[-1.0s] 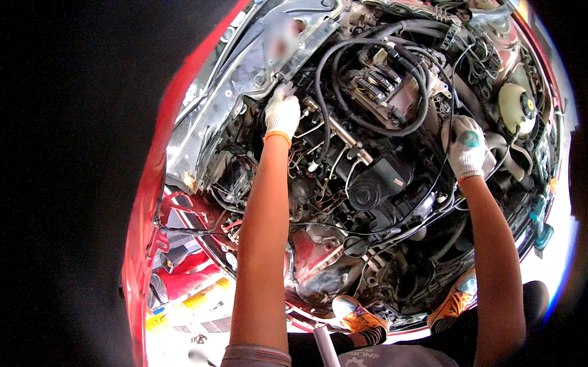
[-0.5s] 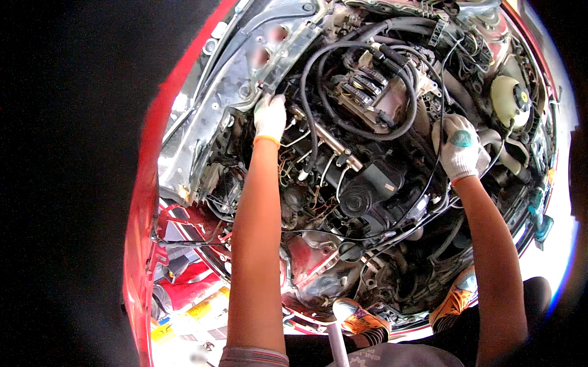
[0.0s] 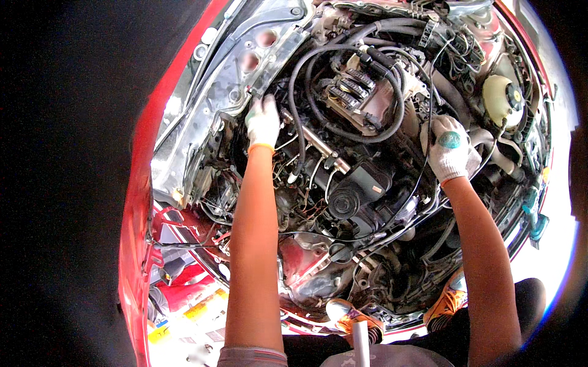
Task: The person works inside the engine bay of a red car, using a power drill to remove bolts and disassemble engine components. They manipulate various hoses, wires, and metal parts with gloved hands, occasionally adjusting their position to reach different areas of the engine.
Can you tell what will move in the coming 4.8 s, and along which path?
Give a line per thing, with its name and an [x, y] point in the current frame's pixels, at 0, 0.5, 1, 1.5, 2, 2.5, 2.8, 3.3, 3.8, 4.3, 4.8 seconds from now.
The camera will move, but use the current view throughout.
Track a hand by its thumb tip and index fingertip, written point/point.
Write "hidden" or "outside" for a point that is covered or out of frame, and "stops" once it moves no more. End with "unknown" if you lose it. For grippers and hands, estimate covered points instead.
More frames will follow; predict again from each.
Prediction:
left hand: [266, 96]/[257, 95] [240, 133]/[243, 136] [247, 143]/[248, 133] [241, 189]/[231, 172] [235, 192]/[229, 174] [228, 177]/[221, 161] [224, 162]/[224, 151] [269, 159]/[301, 147] [173, 164]/[184, 152] [202, 149]/[199, 146] [187, 116]/[212, 109]
right hand: [427, 128]/[433, 122] [434, 125]/[437, 117] [447, 130]/[442, 113] [441, 118]/[445, 110] [425, 125]/[427, 122] [420, 132]/[425, 110] [429, 152]/[433, 122] [294, 174]/[288, 150] [169, 205]/[165, 188] [173, 198]/[166, 182] [297, 144]/[284, 143]

